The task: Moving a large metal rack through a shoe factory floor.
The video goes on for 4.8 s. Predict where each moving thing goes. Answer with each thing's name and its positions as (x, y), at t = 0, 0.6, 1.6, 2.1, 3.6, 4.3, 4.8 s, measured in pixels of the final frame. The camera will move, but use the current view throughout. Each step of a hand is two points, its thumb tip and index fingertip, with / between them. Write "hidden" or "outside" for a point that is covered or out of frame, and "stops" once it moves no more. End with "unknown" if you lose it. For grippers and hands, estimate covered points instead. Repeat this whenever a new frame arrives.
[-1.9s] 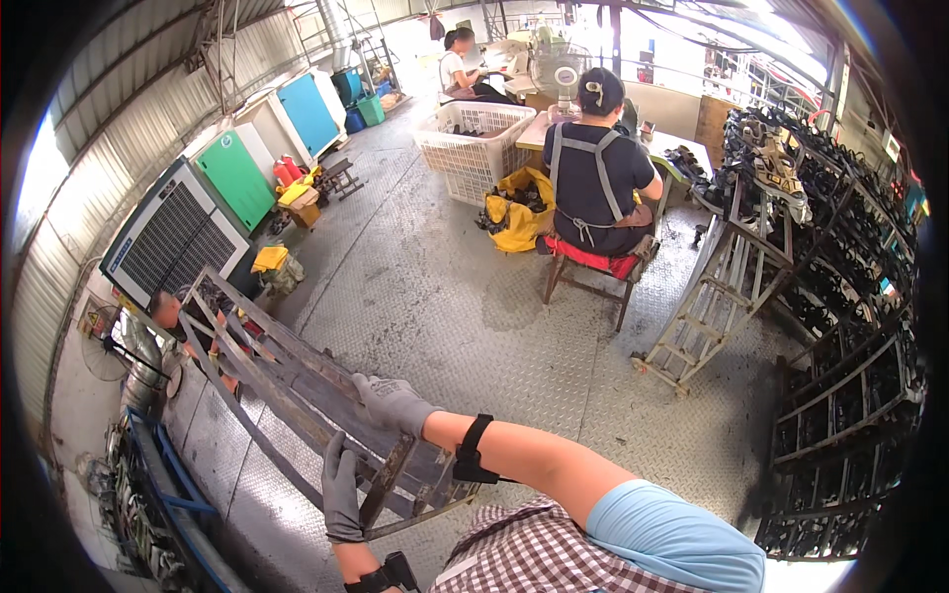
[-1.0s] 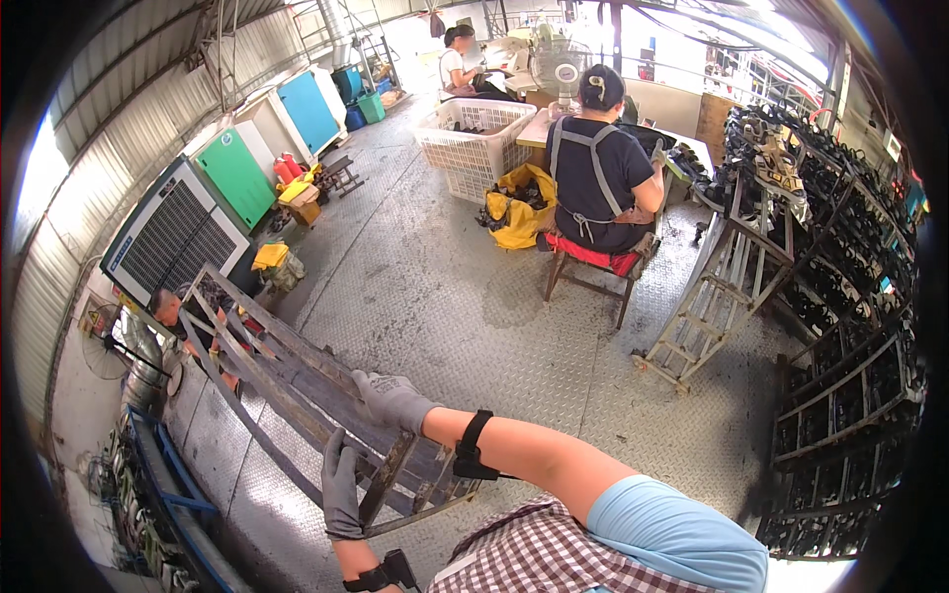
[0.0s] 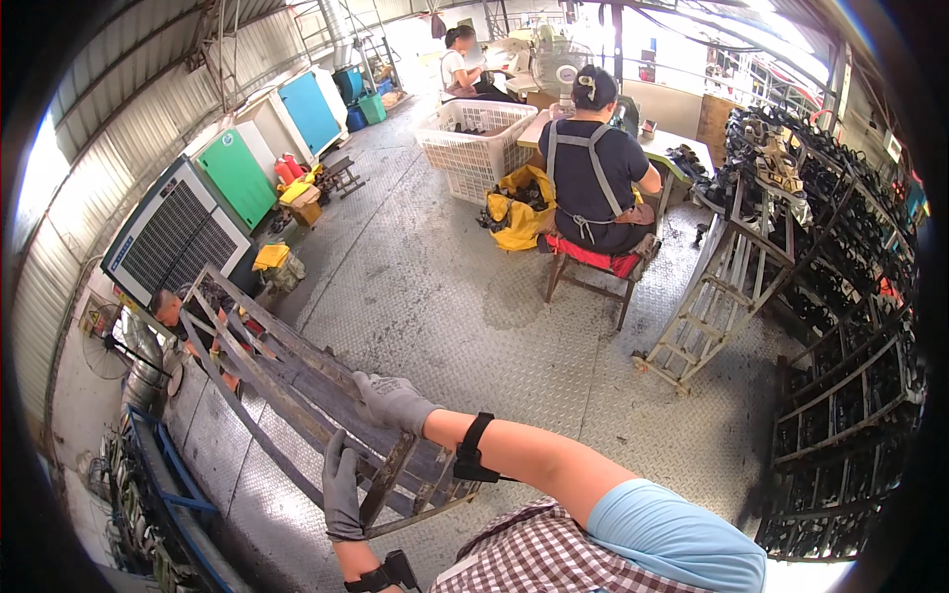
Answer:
empty metal shoe rack: (319, 406) (318, 407) (318, 407) (318, 406) (338, 423) (499, 470) (547, 481)
left hand: (349, 451)/(344, 436) (349, 451)/(344, 435) (351, 453)/(345, 436) (348, 451)/(341, 433) (347, 448)/(331, 430) (418, 423)/(392, 391) (447, 372)/(423, 343)
right hand: (362, 402)/(364, 381) (363, 403)/(365, 381) (360, 403)/(364, 380) (366, 401)/(366, 382) (451, 451)/(450, 422) (649, 516)/(643, 517) (662, 544)/(654, 543)

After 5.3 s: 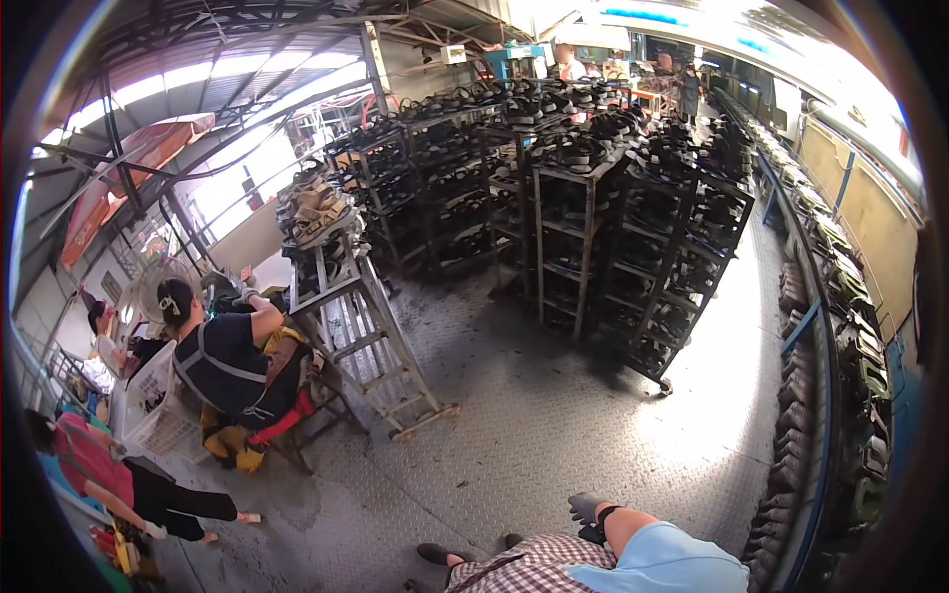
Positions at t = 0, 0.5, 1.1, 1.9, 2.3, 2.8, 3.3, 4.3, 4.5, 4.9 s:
left hand: outside outside outside/(199, 588) outside/(265, 587) stops
right hand: (571, 502)/(570, 506) (551, 494)/(548, 501) (545, 472)/(548, 478) (551, 471)/(557, 468) (537, 477)/(537, 475) (530, 484)/(530, 484) stops

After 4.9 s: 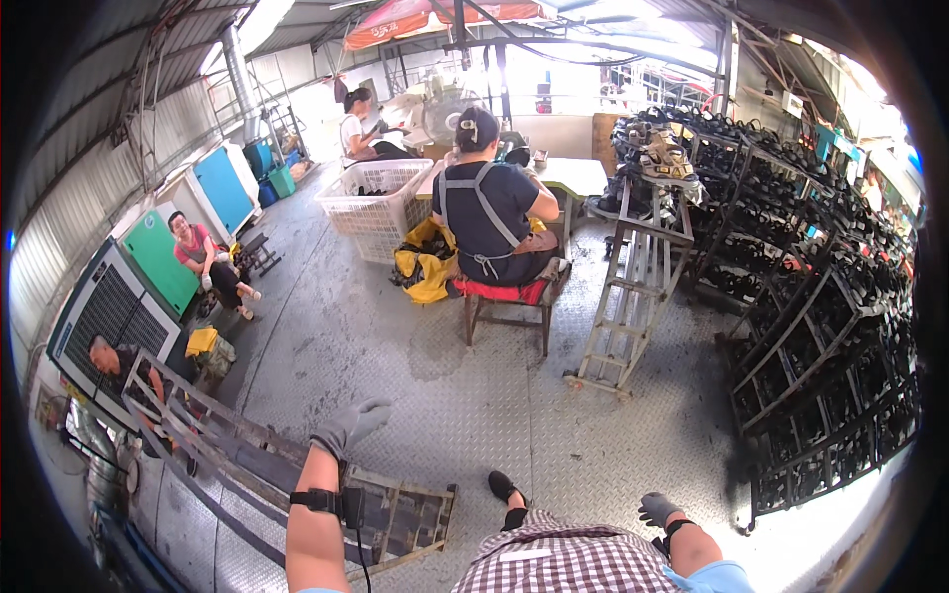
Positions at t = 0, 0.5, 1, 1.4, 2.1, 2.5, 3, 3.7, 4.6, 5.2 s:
empty metal shoe rack: (267, 471) (265, 470) (266, 470) (267, 469) (266, 470) (266, 470) (273, 473) (267, 467) (274, 408) (277, 384)
right hand: (643, 502)/(641, 499) (641, 500)/(640, 497) (641, 500)/(640, 498) (642, 500)/(640, 498) (642, 501)/(640, 499) (642, 500)/(641, 499) (640, 502)/(638, 501) (636, 506)/(633, 507) (593, 483)/(594, 487) (570, 459)/(572, 465)

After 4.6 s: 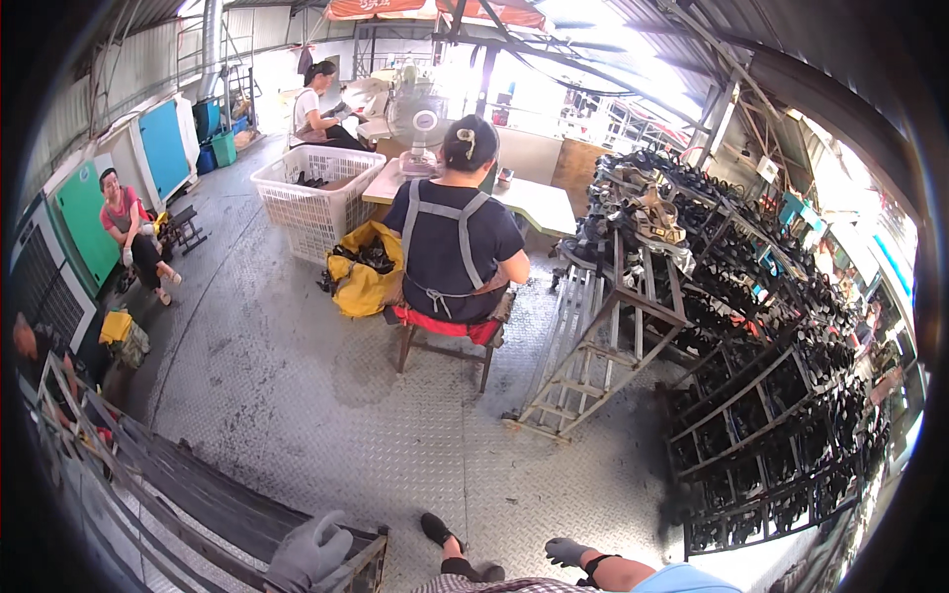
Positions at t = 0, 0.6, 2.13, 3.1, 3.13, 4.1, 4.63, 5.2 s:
empty metal shoe rack: (200, 511) (198, 479) (215, 550) (214, 566) (214, 566) (211, 562) (210, 563) (209, 570)
left hand: (348, 538)/(339, 519) (346, 537)/(339, 513) (335, 523)/(330, 508) stops
right hand: (547, 548)/(545, 549) (523, 525)/(522, 527) (576, 556)/(570, 558) stops

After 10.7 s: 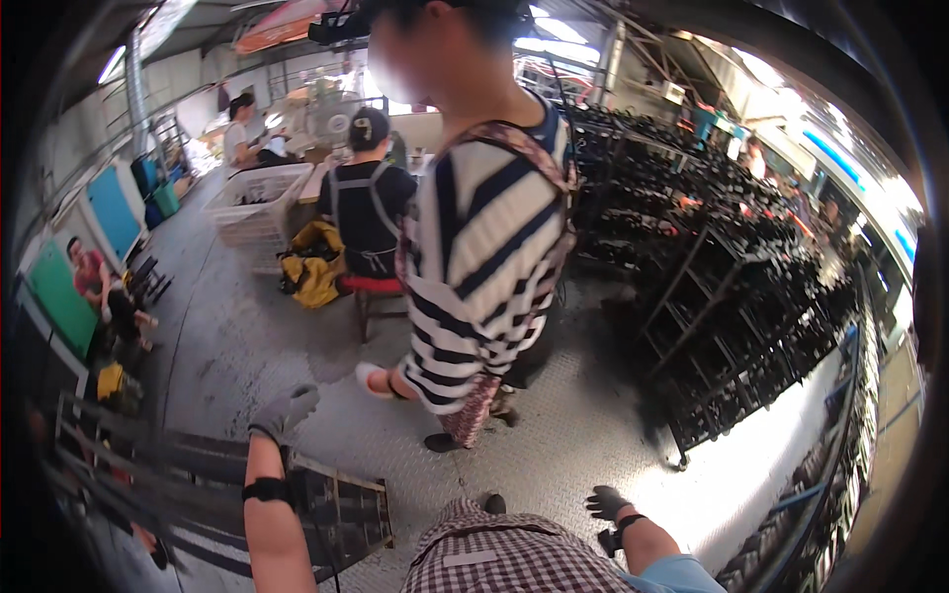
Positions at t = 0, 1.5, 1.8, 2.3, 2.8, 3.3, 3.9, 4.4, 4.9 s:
empty metal shoe rack: (215, 497) (196, 492) (197, 488) (195, 487) (195, 489) (213, 487) stops
right hand: (594, 487)/(591, 491) (559, 472)/(552, 471) stops

